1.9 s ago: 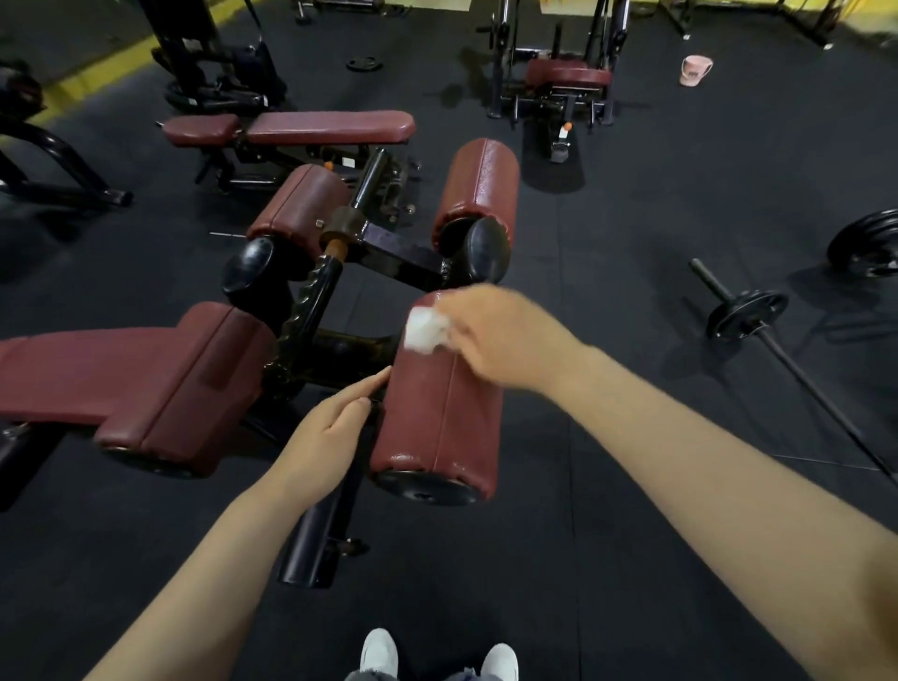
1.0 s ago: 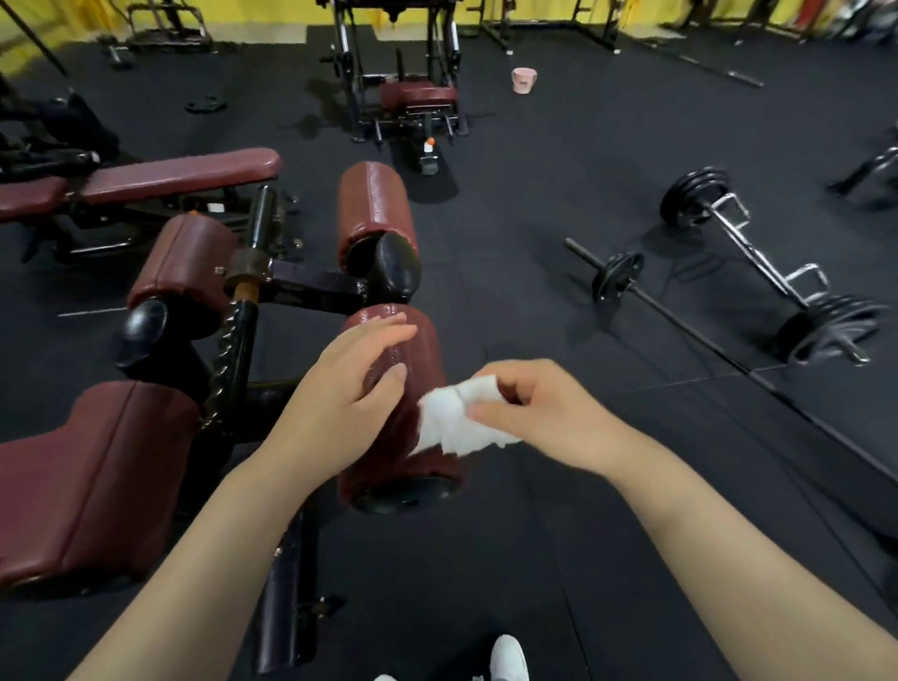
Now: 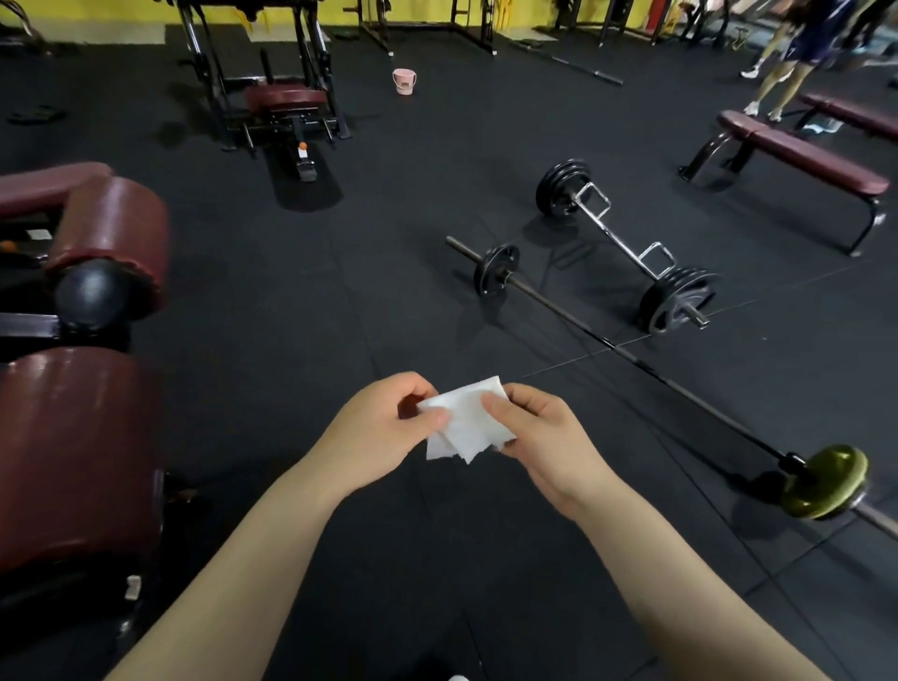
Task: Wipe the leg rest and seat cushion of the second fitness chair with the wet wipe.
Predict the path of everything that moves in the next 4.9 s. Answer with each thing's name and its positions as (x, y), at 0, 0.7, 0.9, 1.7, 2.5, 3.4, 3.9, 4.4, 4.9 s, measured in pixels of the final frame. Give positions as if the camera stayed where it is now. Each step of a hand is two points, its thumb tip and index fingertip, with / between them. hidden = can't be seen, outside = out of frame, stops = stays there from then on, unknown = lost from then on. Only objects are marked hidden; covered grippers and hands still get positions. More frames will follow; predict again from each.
white wet wipe: (467, 418) (457, 276) (439, 250) (239, 179) (123, 185) (102, 182) (113, 235) (115, 182) (110, 212)
left hand: (444, 411)/(440, 415) (421, 274)/(423, 267) (391, 252)/(395, 243) (193, 183)/(182, 166) (45, 213)/(52, 198) (64, 214)/(62, 224) (24, 219)/(47, 243) (11, 199)/(40, 232) (31, 226)/(60, 247)
right hand: (486, 395)/(472, 410) (461, 266)/(451, 286) (446, 244)/(429, 251) (244, 175)/(245, 188) (146, 177)/(116, 180) (125, 190)/(88, 186) (126, 217)/(101, 245) (135, 181)/(106, 185) (132, 211)/(98, 208)

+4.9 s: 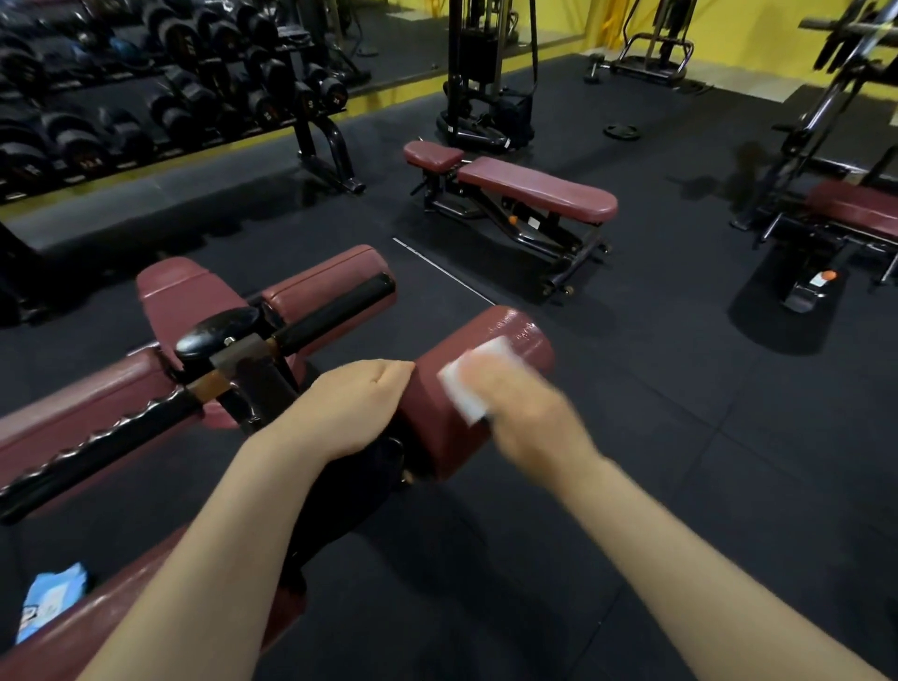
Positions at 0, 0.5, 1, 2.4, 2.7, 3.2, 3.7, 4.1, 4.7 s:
white wet wipe: (474, 378) (448, 433) (506, 353) (465, 455) (564, 536) outside outside outside outside
left hand: (392, 364)/(409, 378) (388, 360)/(410, 365) (383, 356)/(389, 392) (400, 369)/(416, 364) (498, 505)/(515, 468) outside outside outside outside
right hand: (493, 392)/(471, 365) (468, 435)/(435, 427) (532, 366)/(502, 349) (500, 454)/(446, 433) (568, 514)/(556, 506) outside outside outside outside

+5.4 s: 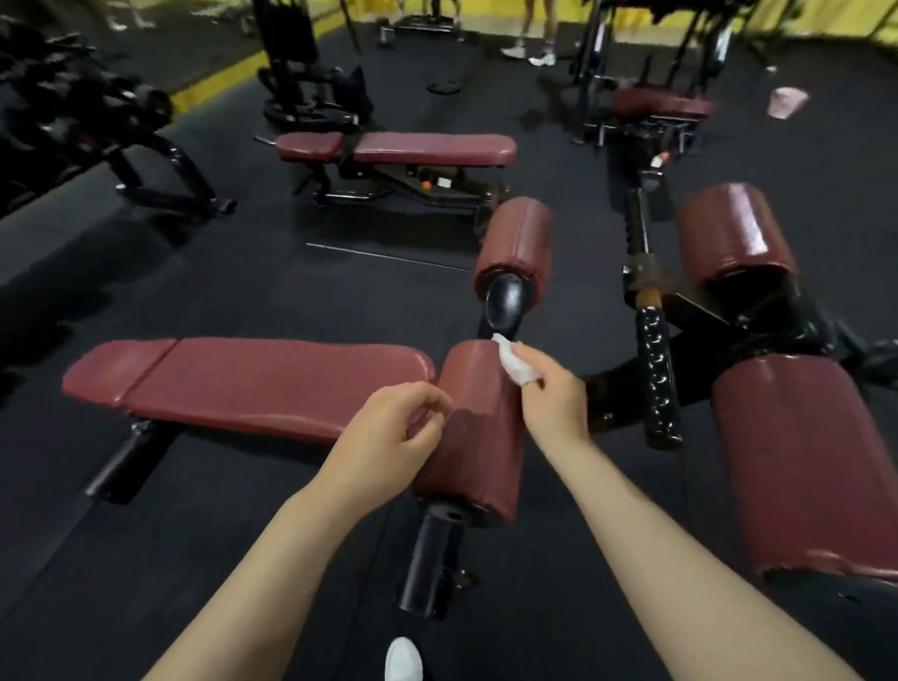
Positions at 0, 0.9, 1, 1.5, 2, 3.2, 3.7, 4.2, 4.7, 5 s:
white wet wipe: (515, 361) (496, 465) (490, 432) (455, 470) (463, 482) (481, 373) (481, 388) (504, 378) (471, 386) (478, 387)
left hand: (438, 412)/(456, 411) (486, 391)/(508, 384) (469, 386)/(495, 377) (417, 402)/(441, 380) (416, 413)/(451, 370) (407, 417)/(433, 388) (412, 417)/(438, 387) stops
right hand: (534, 372)/(516, 341) (519, 461)/(495, 441) (511, 416)/(491, 403) (488, 454)/(451, 437) (501, 473)/(454, 452) (505, 381)/(484, 360) (503, 392)/(487, 370) (513, 395)/(497, 378) (480, 397)/(470, 394) (500, 397)/(486, 375)

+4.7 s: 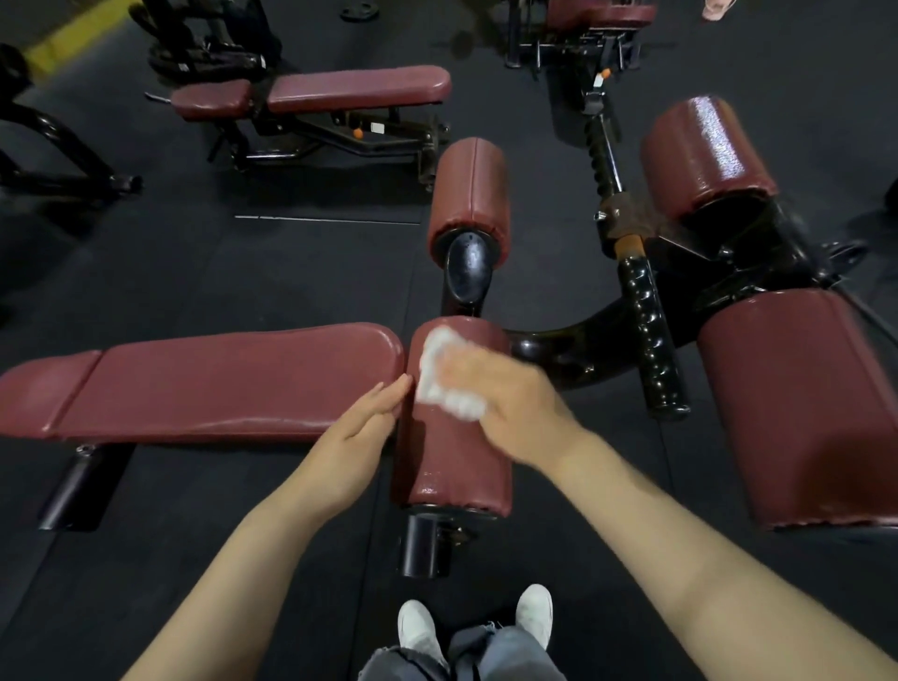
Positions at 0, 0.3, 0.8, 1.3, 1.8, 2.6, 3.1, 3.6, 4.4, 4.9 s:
white wet wipe: (446, 375) (453, 372) (446, 363) (452, 428) (449, 505) (409, 494) (288, 371) (340, 322) (492, 180) (479, 201)
left hand: (384, 416)/(408, 376) (387, 415)/(411, 381) (381, 430)/(404, 386) (382, 424)/(403, 386) (382, 428)/(406, 387) (392, 490)/(404, 483) (242, 364)/(244, 367) (316, 289)/(319, 298) (404, 198)/(425, 188) (416, 173)/(434, 163)
right hand: (458, 386)/(447, 383) (480, 380)/(461, 357) (455, 368)/(435, 358) (484, 450)/(445, 422) (475, 524)/(439, 511) (427, 468)/(416, 466) (319, 367)/(304, 344) (369, 316)/(340, 300) (507, 182)/(505, 181) (478, 223)/(472, 203)

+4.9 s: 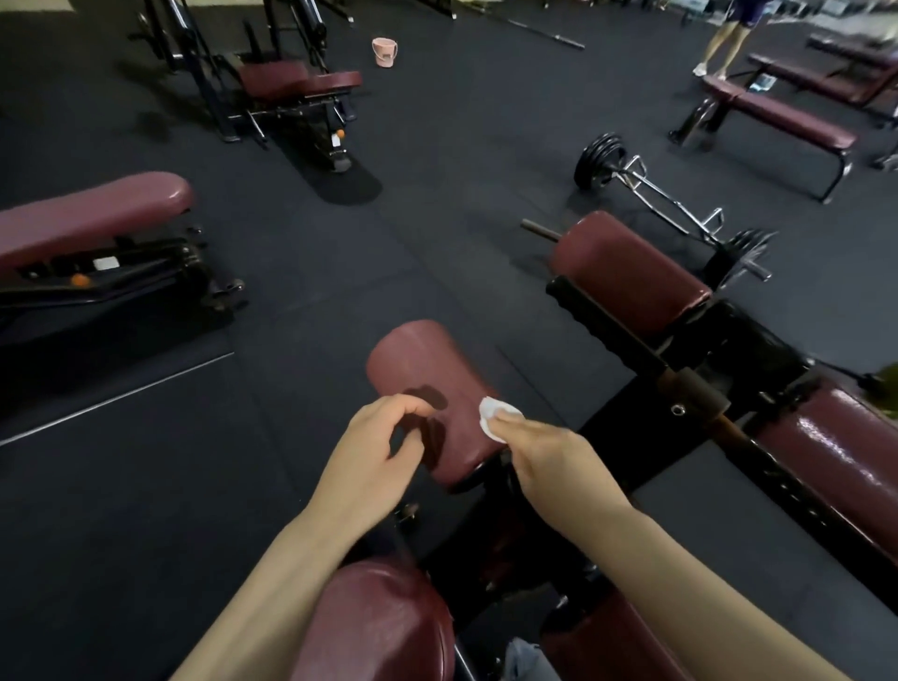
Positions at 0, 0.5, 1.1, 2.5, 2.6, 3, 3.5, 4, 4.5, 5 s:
white wet wipe: (497, 417) (427, 341) (443, 336) (408, 322) (444, 374) (407, 317) (409, 326) (422, 335) (457, 375) (456, 414)
left hand: (414, 429)/(440, 411) (410, 421)/(434, 405) (435, 427)/(441, 380) (390, 467)/(394, 388) (384, 443)/(391, 367) (383, 468)/(387, 389) (393, 474)/(388, 389) (395, 481)/(396, 394) (400, 479)/(413, 384) (395, 484)/(404, 391)
right hand: (516, 446)/(487, 420) (441, 334)/(422, 330) (450, 340)/(444, 337) (421, 324)/(416, 325) (459, 378)/(441, 380) (420, 317)/(416, 316) (422, 320)/(418, 320) (436, 332)/(431, 334) (470, 373)/(457, 371) (478, 424)/(451, 420)

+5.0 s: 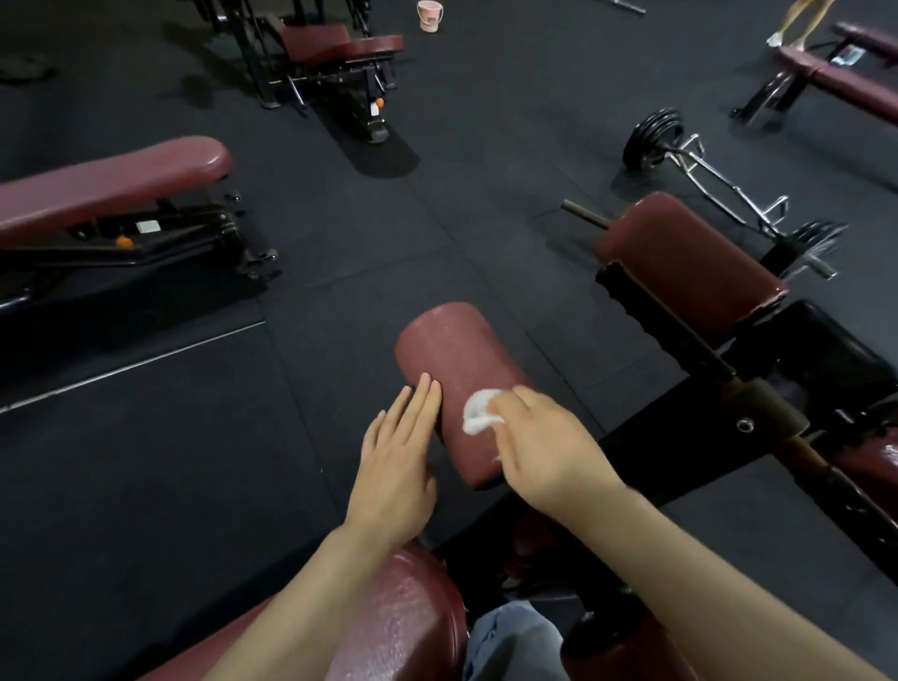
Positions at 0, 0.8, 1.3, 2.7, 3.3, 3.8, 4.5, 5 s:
white wet wipe: (483, 411) (428, 299) (523, 443) outside outside outside (397, 552) (225, 658)
left hand: (414, 476)/(429, 381) (418, 472)/(417, 391) (417, 473)/(427, 382) outside outside outside outside outside
right hand: (506, 424)/(478, 417) (442, 299)/(442, 297) (532, 450)/(509, 459) outside outside outside (392, 568)/(384, 548) outside/(217, 676)

